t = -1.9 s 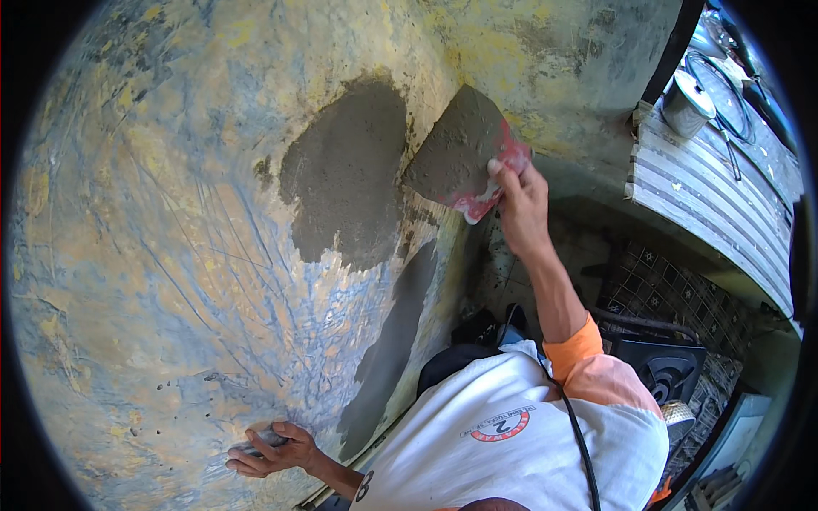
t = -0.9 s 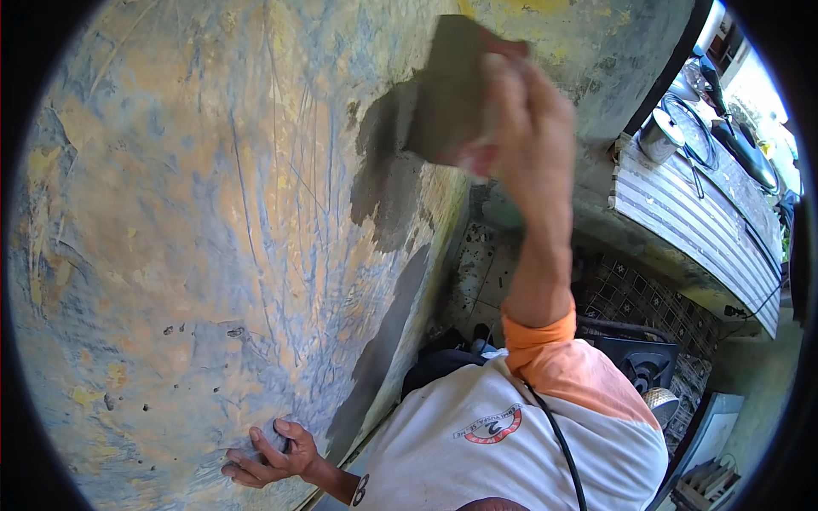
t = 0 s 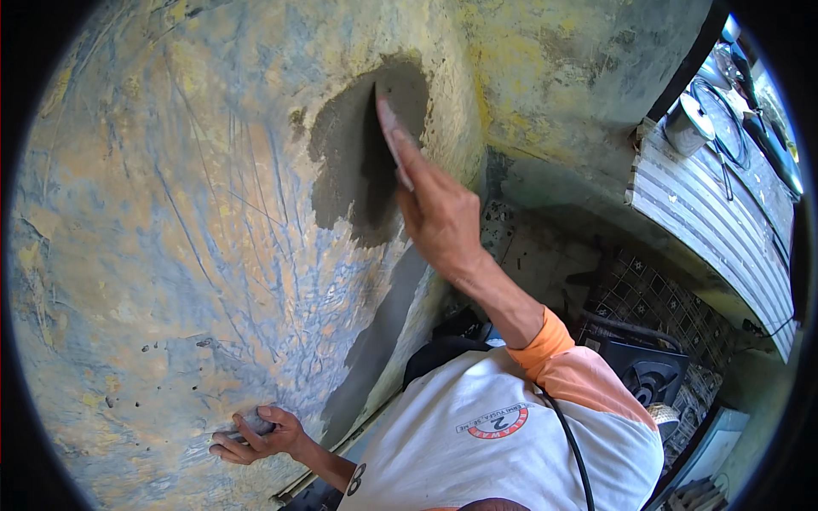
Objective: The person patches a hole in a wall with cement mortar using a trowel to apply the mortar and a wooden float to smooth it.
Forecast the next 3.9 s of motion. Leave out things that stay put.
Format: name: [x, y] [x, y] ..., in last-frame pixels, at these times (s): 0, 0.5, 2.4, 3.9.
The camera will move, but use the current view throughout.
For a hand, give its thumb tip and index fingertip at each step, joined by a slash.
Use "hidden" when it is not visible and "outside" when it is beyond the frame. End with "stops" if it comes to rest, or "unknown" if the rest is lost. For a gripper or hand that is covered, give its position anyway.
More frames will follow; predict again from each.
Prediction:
red plastic mortar scraper: [394, 138] [442, 148] [404, 274] [440, 93]
right hand: [403, 190]/[401, 135] [444, 186]/[441, 140] [435, 294]/[419, 273] [474, 121]/[446, 102]

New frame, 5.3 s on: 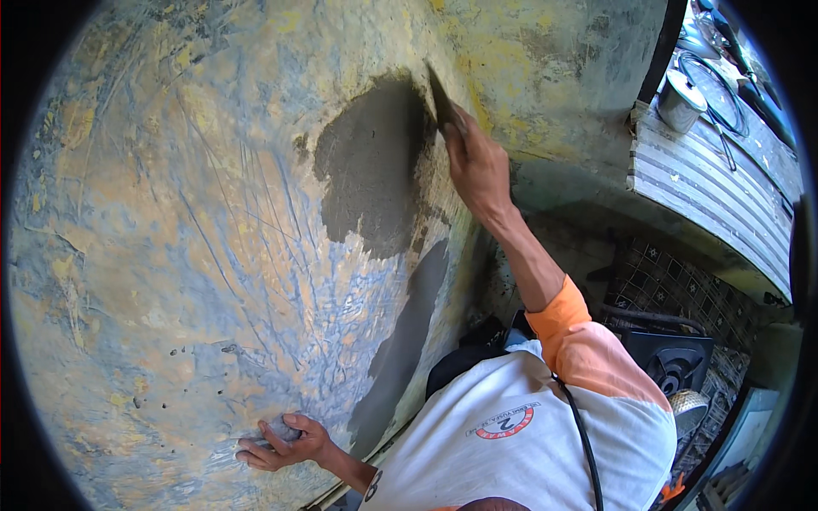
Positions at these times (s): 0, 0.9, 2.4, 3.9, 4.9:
red plastic mortar scraper: [444, 105] [384, 132] [465, 208] [482, 129] [482, 148]
right hand: [452, 146]/[458, 108] [419, 166]/[379, 155] [482, 224]/[473, 203] [485, 174]/[485, 144] [490, 176]/[485, 153]

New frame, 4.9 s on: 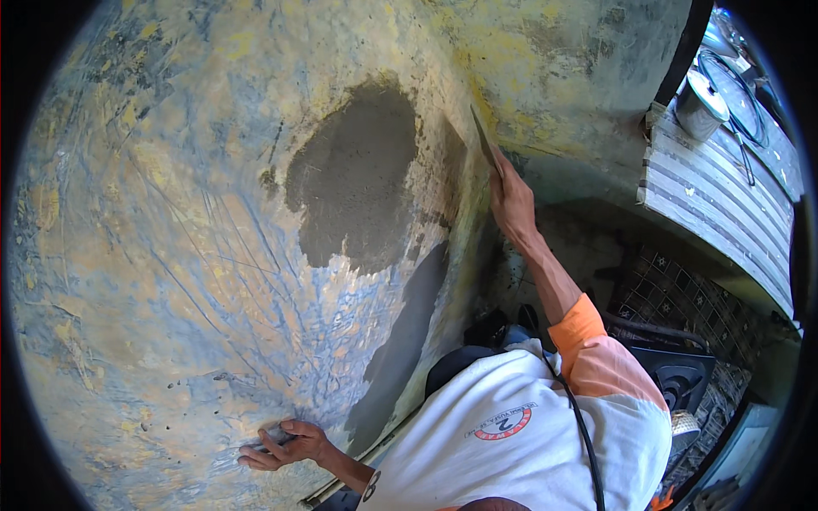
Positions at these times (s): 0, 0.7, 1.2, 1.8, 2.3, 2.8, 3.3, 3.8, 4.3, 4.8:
red plastic mortar scraper: [487, 146] [375, 266] [348, 286] outside outside outside outside outside hidden hidden
long wooden float: hidden hidden hidden outside outside outside outside outside [533, 489] [485, 349]
left hand: [280, 424]/[259, 429] [284, 415]/[264, 423] [313, 447]/[294, 443] [331, 418]/[307, 402] [336, 397]/[307, 384] [370, 450]/[347, 434] [475, 510]/[478, 501] outside outside [383, 480]/[370, 465]
right hand: [493, 178]/[489, 153] [410, 314]/[393, 289] [373, 358]/[347, 348] outside outside outside outside unknown

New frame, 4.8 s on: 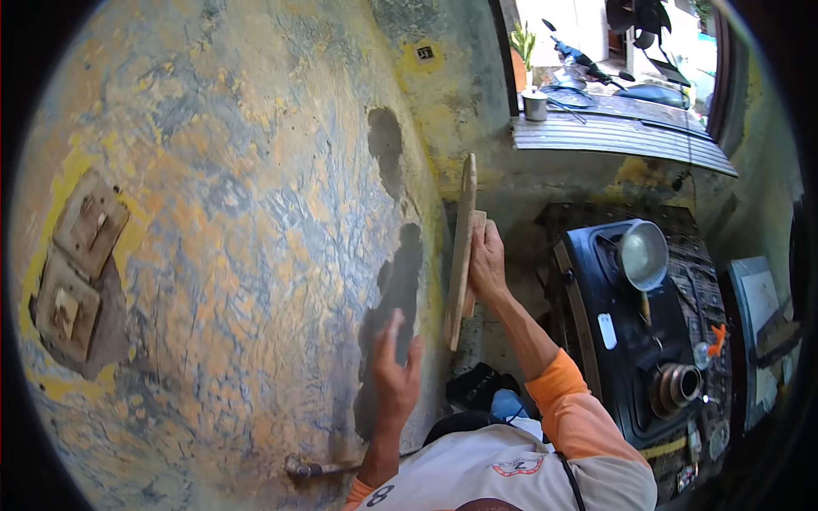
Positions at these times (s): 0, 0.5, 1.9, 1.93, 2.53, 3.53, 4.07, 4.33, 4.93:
long wooden float: [464, 252] [355, 196] [412, 204] [412, 208] [397, 208] [403, 201] [392, 180] [398, 204] [394, 179]
left hand: [417, 340]/[400, 316] [303, 274]/[282, 254] [306, 273]/[273, 247] [305, 274]/[272, 249] [302, 273]/[270, 245] [308, 262]/[273, 241] stops
right hand: [477, 220]/[465, 227] [362, 167]/[371, 162] [414, 163]/[421, 171] [413, 163]/[420, 172] [397, 170]/[405, 172] [404, 157]/[410, 162] [397, 138]/[404, 143] [399, 154]/[405, 159] [400, 136]/[407, 144]

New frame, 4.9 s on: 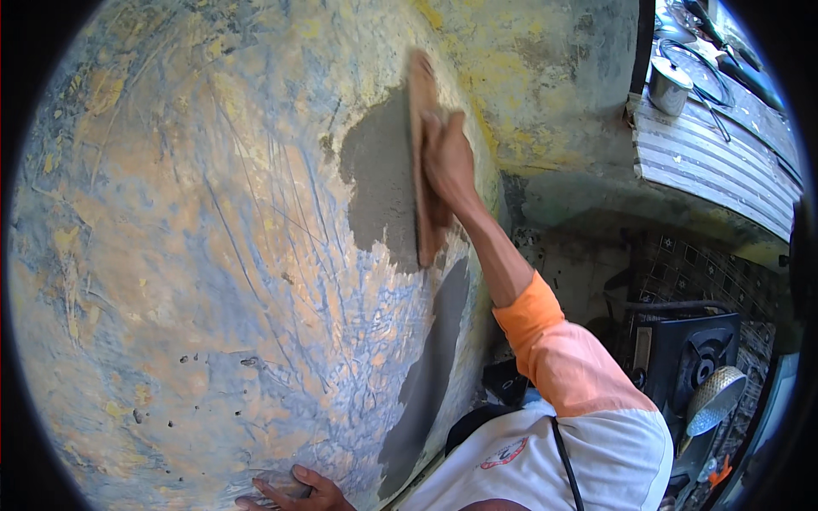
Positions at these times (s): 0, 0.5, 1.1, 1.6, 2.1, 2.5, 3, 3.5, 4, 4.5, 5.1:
long wooden float: [427, 158] [443, 168] [384, 233] [432, 125] [441, 201] [361, 166] [413, 133] [379, 210] [408, 240] [449, 186] [366, 256]
right hand: [431, 123]/[445, 131] [444, 131]/[457, 138] [397, 245]/[410, 222] [427, 108]/[449, 108] [451, 156]/[462, 174] [362, 161]/[386, 148] [412, 135]/[431, 128] [393, 202]/[408, 188] [411, 232]/[425, 221] [452, 144]/[463, 158] [385, 258]/[401, 240]

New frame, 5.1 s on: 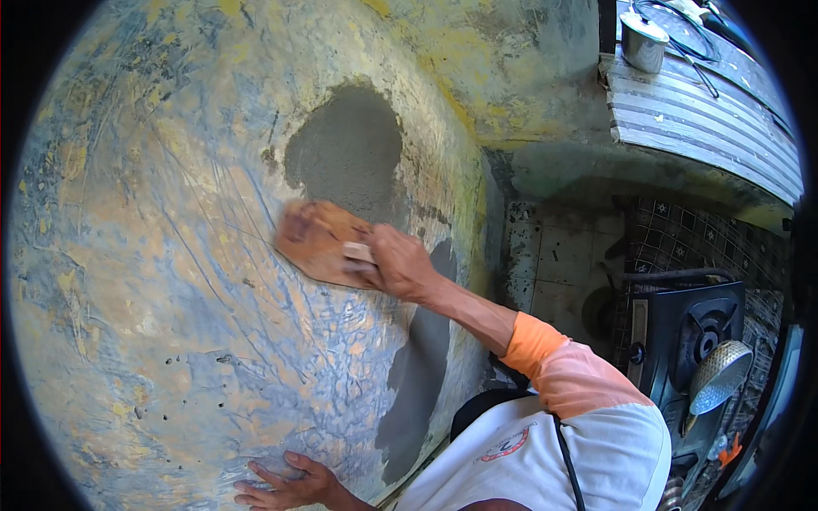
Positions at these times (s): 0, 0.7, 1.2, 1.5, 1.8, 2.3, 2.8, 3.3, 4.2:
long wooden float: [340, 249] [397, 190] [360, 173] [391, 198] [401, 202] [414, 201] [394, 129] [347, 174] [446, 259]
right hand: [358, 249]/[372, 230] [389, 180]/[405, 171] [362, 196]/[378, 175] [391, 213]/[397, 188] [399, 219]/[405, 199] [417, 218]/[420, 196] [393, 122]/[410, 119] [358, 177]/[374, 166] [454, 258]/[458, 253]

